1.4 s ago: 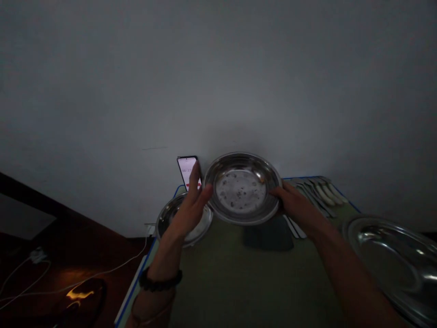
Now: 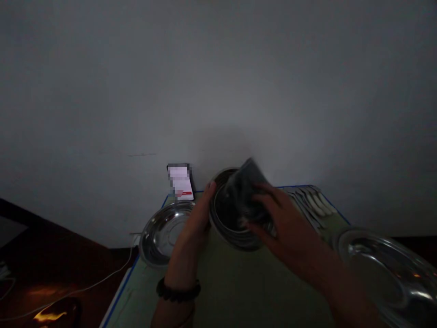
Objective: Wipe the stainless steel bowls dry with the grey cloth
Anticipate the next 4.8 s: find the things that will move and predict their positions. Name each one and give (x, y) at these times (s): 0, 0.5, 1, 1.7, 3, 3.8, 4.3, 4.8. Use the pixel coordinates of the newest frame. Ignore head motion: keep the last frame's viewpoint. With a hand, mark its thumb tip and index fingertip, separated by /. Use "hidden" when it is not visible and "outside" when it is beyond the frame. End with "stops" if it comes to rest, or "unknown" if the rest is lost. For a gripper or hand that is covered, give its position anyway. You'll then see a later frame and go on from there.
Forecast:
stainless steel bowl: (238, 210) (254, 215) (271, 213) (267, 207) (298, 240) (287, 261) (265, 244) (250, 252)
grey cloth: (247, 193) (251, 208) (252, 195) (275, 188) (274, 192) (286, 189) (261, 189) (283, 222)
left hand: (217, 181)/(226, 180) (234, 191)/(239, 180) (237, 192)/(248, 182) (238, 193)/(232, 172) (256, 201)/(258, 183) (257, 206)/(269, 197) (233, 192)/(249, 196) (237, 219)/(239, 224)
right hand: (255, 224)/(256, 201) (240, 213)/(236, 190) (242, 208)/(239, 184) (256, 206)/(254, 183) (262, 200)/(264, 168) (285, 182)/(312, 154) (257, 205)/(266, 175) (290, 190)/(281, 188)

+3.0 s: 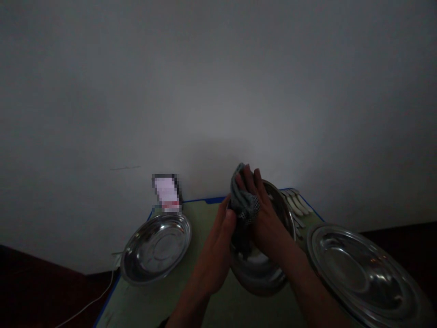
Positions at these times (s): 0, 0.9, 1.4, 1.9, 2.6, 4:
stainless steel bowl: (263, 240) (256, 260) (241, 248) (231, 258) (237, 267) (237, 267)
grey cloth: (243, 199) (255, 195) (237, 196) (258, 224) (241, 228) (229, 231)
left hand: (229, 208)/(234, 192) (231, 212)/(245, 203) (212, 201)/(229, 204) (219, 227)/(222, 232) (222, 214)/(224, 208) (209, 208)/(204, 200)
right hand: (239, 207)/(235, 178) (257, 189)/(278, 163) (237, 212)/(243, 183) (263, 195)/(258, 195) (253, 207)/(247, 203) (251, 204)/(241, 199)

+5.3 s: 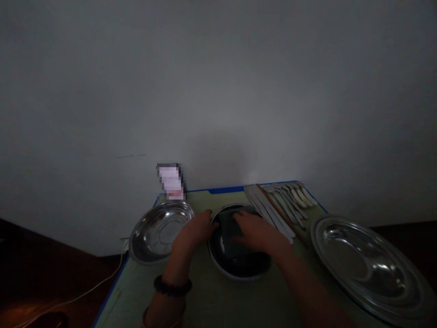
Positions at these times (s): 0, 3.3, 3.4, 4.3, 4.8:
stainless steel bowl: (241, 242) (258, 212) (256, 214) (238, 224) (240, 240)
grey cloth: (237, 235) (245, 191) (238, 188) (249, 187) (237, 190)
left hand: (216, 225)/(214, 220) (226, 188)/(230, 178) unknown
right hand: (234, 242)/(232, 226) (246, 186)/(243, 181) (234, 191)/(234, 180) (251, 185)/(255, 170) (239, 195)/(237, 171)

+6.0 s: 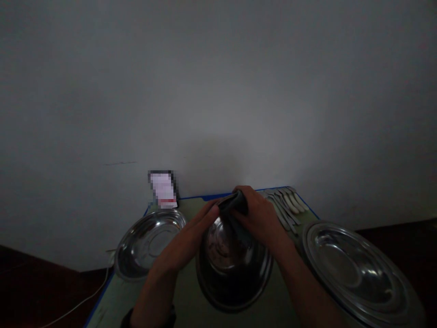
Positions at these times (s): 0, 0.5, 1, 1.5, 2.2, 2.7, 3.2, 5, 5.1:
stainless steel bowl: (234, 253) (220, 197) (218, 232) (223, 190) (219, 212) (217, 248) (216, 196) (218, 230) (217, 234)
left hand: (217, 208)/(228, 198) (206, 205)/(196, 181) (204, 220)/(209, 198) (208, 197)/(197, 175) (205, 205)/(203, 178) (207, 225)/(216, 201) (193, 197)/(189, 176) (189, 212)/(199, 195) (191, 215)/(201, 199)
right hand: (232, 208)/(233, 193) (225, 201)/(226, 196) (237, 199)/(242, 196) (228, 198)/(230, 193) (239, 192)/(245, 191) (235, 207)/(234, 203) (235, 196)/(238, 191) (235, 204)/(244, 199) (235, 203)/(245, 199)

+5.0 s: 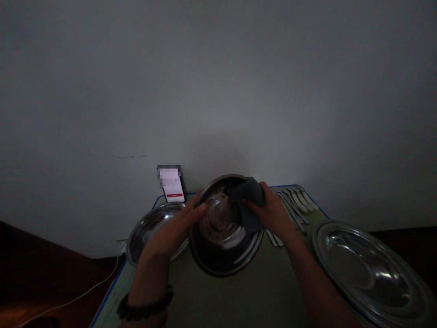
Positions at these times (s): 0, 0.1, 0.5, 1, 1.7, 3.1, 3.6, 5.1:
stainless steel bowl: (227, 225) (226, 228) (232, 183) (229, 232) (226, 202) (252, 211) (230, 199) (224, 197)
grey cloth: (249, 201) (249, 200) (247, 195) (252, 192) (250, 192) (250, 194) (240, 197) (240, 211)
left hand: (200, 206)/(208, 190) (201, 209)/(210, 194) (224, 202)/(205, 165) unknown
right hand: (244, 200)/(252, 195) (244, 198)/(254, 196) (245, 190)/(248, 184) (245, 194)/(255, 190) (249, 188)/(265, 180) (234, 199)/(237, 184) (241, 198)/(234, 192) (232, 222)/(224, 221)

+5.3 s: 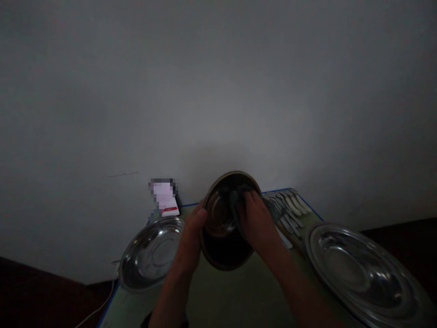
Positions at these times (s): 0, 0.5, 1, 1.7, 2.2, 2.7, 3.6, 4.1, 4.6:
stainless steel bowl: (231, 220) (213, 211) (244, 234) (211, 219) (217, 218) (225, 254) (216, 213) (223, 247) (218, 203)
grey cloth: (244, 206) (208, 230) (232, 215) (247, 190) (239, 190) (240, 201) (234, 214) (243, 203) (242, 208)
left hand: (209, 206)/(219, 205) (187, 199)/(195, 206) (214, 208)/(227, 209) (176, 200)/(188, 206) (184, 202)/(199, 208) (207, 222)/(216, 228) unknown
right hand: (241, 204)/(234, 201) (211, 239)/(203, 233) (229, 207)/(227, 199) (239, 198)/(239, 191) (238, 200)/(239, 184) (236, 203)/(246, 188) (232, 199)/(238, 197) (241, 202)/(246, 199) (239, 198)/(246, 197)

